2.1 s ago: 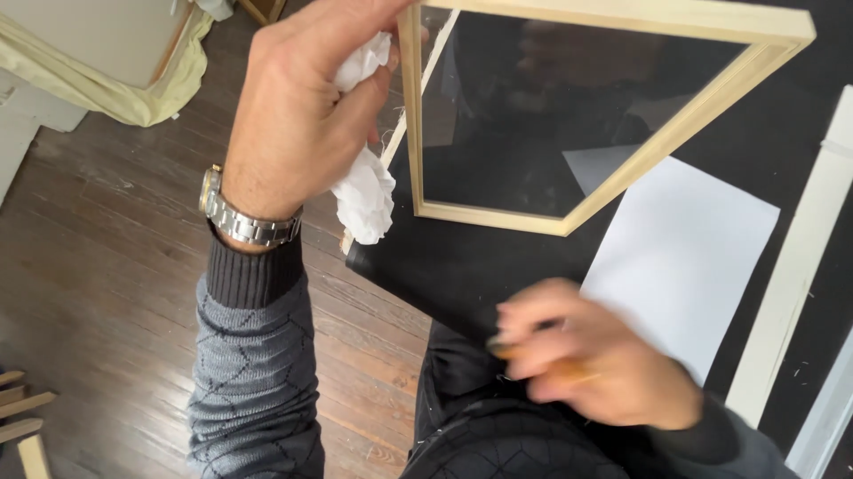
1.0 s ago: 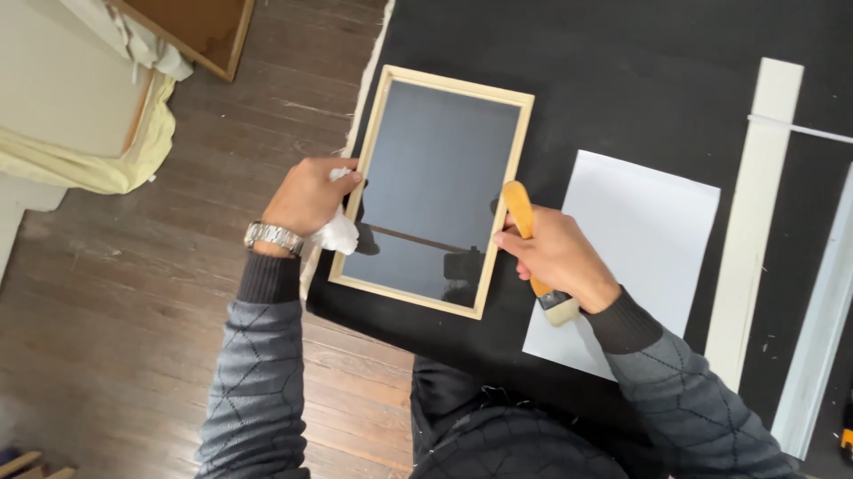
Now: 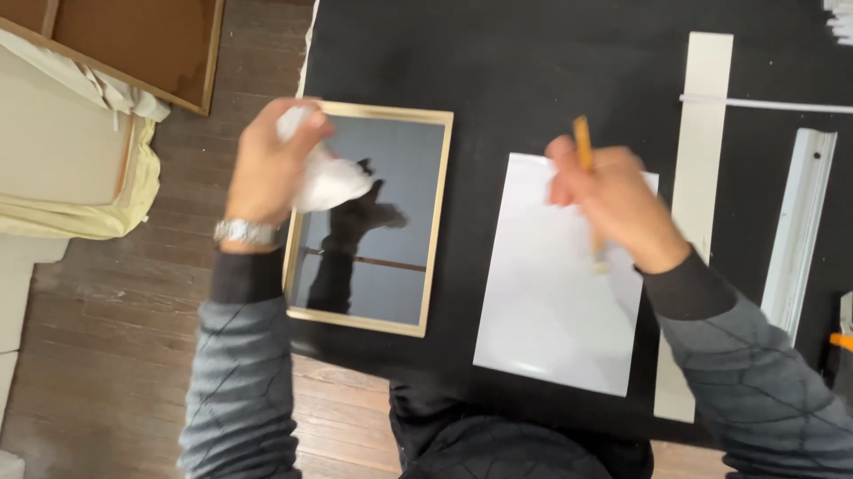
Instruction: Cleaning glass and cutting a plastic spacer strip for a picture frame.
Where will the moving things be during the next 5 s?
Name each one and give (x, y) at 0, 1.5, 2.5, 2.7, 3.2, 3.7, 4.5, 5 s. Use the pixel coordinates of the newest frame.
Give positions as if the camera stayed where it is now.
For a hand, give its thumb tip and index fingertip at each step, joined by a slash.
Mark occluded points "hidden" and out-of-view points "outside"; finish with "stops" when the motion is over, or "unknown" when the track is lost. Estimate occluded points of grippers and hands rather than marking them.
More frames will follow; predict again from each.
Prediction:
wooden picture frame with glass: (365, 217) (365, 217) (368, 214) (418, 212) (511, 251) (444, 187) (394, 206) (456, 295)
crumpled white tissue: (324, 173) (593, 8) stops
flat brush with orange handle: (590, 193) (612, 53) stops
white paper sheet: (565, 273) (565, 273) (565, 273) (565, 273) (565, 273) (565, 273) (668, 185) hidden
left hand: (320, 117)/(319, 110) (348, 346)/(342, 337) (340, 342)/(298, 303) (347, 322)/(322, 280) (435, 382)/(405, 317) (384, 358)/(358, 295) (349, 357)/(320, 303) unknown
right hand: (557, 142)/(559, 199) (561, 307)/(576, 276) (475, 139)/(473, 136) (551, 188)/(546, 176) (676, 269)/(670, 244) (589, 325)/(670, 284) (748, 226)/(749, 206) unknown

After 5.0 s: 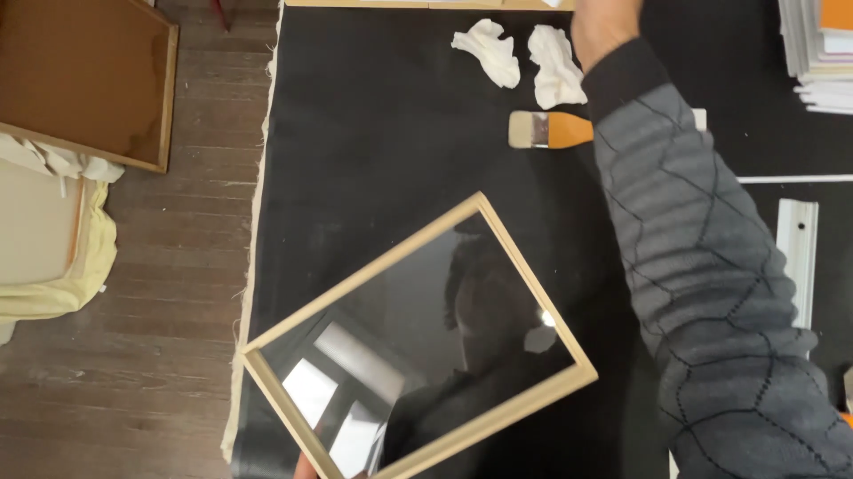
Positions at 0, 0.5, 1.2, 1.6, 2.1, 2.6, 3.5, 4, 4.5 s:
wooden picture frame with glass: (432, 351) (470, 388) (476, 337) (517, 390) stops
thin white plastic spacer strip: (800, 180) (800, 180) outside outside (784, 271) outside outside outside outside

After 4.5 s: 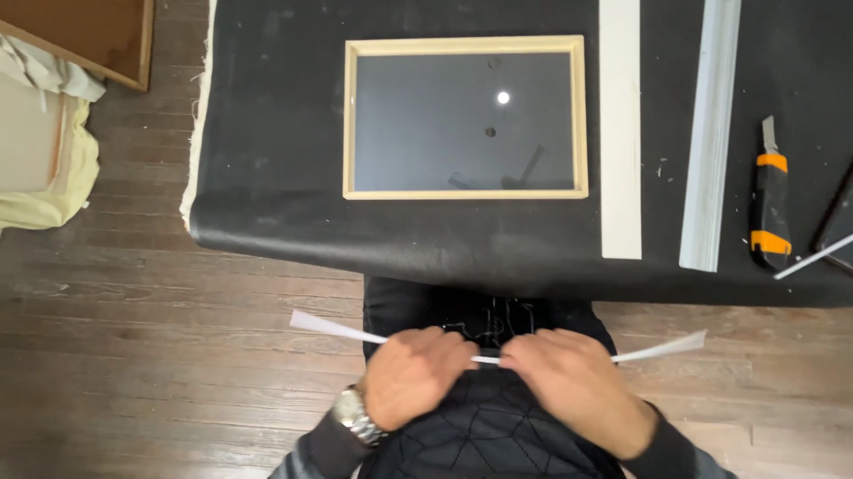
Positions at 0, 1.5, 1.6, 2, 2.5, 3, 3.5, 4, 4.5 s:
thin white plastic spacer strip: (493, 361) hidden (124, 353) (460, 295) (464, 288) (408, 298) (403, 293) stops
black and orange utility knife: (769, 197) (769, 197) (769, 197) (828, 189) (620, 248) (526, 258) (502, 280) (481, 274) (475, 281)
right hand: (504, 369)/(516, 363) (726, 267)/(741, 262) (747, 247)/(770, 240) (796, 229)/(827, 212) (580, 272)/(573, 270) (517, 289)/(519, 254) (505, 287)/(503, 292) (485, 280)/(495, 284) (481, 286)/(500, 296)

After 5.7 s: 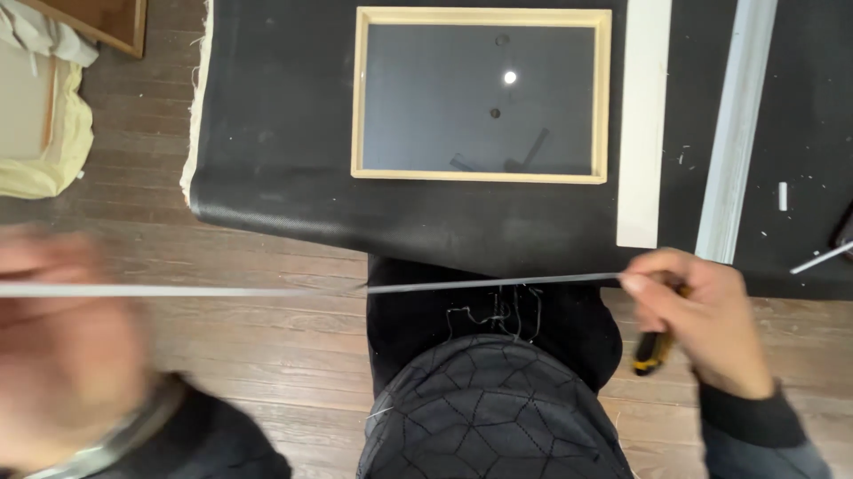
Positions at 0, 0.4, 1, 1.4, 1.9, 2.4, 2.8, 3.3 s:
thin white plastic spacer strip: (133, 290) (151, 315) (169, 342) (417, 346) (427, 323) (379, 308) (298, 303) (323, 314)
black and orange utility knife: (656, 333) (827, 469) (818, 348) (614, 299) (595, 300) (650, 309) (696, 317) (614, 306)
translucent tape backing strip: (493, 282) (511, 284) (537, 287) (551, 288) (502, 301) (502, 265) (478, 262) (478, 262)
right hand: (631, 284)/(627, 285) (807, 400)/(818, 420) (782, 355)/(796, 343) (556, 288)/(580, 291) (550, 290)/(572, 282) (714, 294)/(746, 278) (659, 284)/(686, 264) (570, 297)/(576, 275)

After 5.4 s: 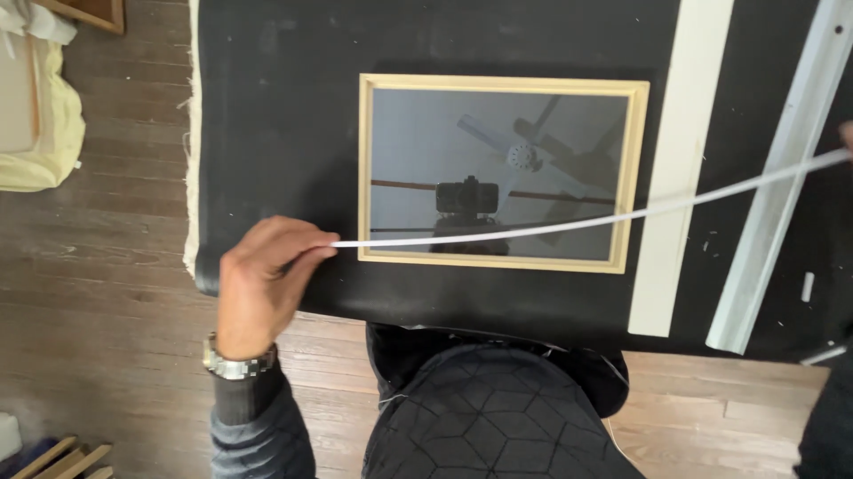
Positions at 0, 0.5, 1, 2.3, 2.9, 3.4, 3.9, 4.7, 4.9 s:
thin white plastic spacer strip: (600, 221) (479, 233) (470, 266) (604, 266) (582, 276) hidden hidden (651, 278) (667, 279)
left hand: (326, 249)/(325, 233) (247, 272)/(238, 263) (231, 263)/(214, 250) (360, 270)/(336, 232) (367, 271)/(329, 226) (373, 271)/(338, 231) (376, 269)/(342, 231) (614, 290)/(630, 272) (627, 292)/(637, 272)

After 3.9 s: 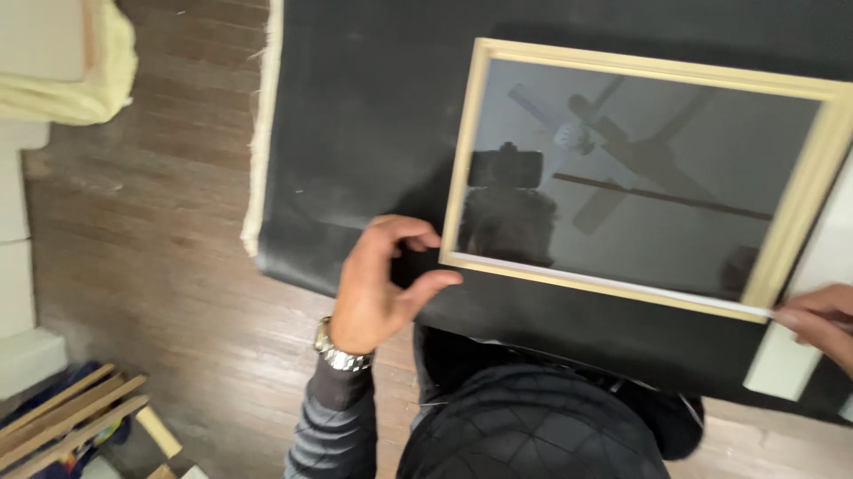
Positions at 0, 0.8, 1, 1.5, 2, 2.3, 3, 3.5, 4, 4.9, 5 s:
thin white plastic spacer strip: hidden (788, 320) (812, 327) (817, 324) (807, 321) (804, 319) (810, 317) stops
left hand: (457, 276)/(425, 231) (739, 330)/(767, 313) (755, 334)/(776, 315) (750, 329)/(773, 309) (747, 325)/(764, 306) (744, 323)/(766, 306) (747, 319)/(765, 303) (743, 318)/(778, 299) (738, 316)/(771, 300) stops

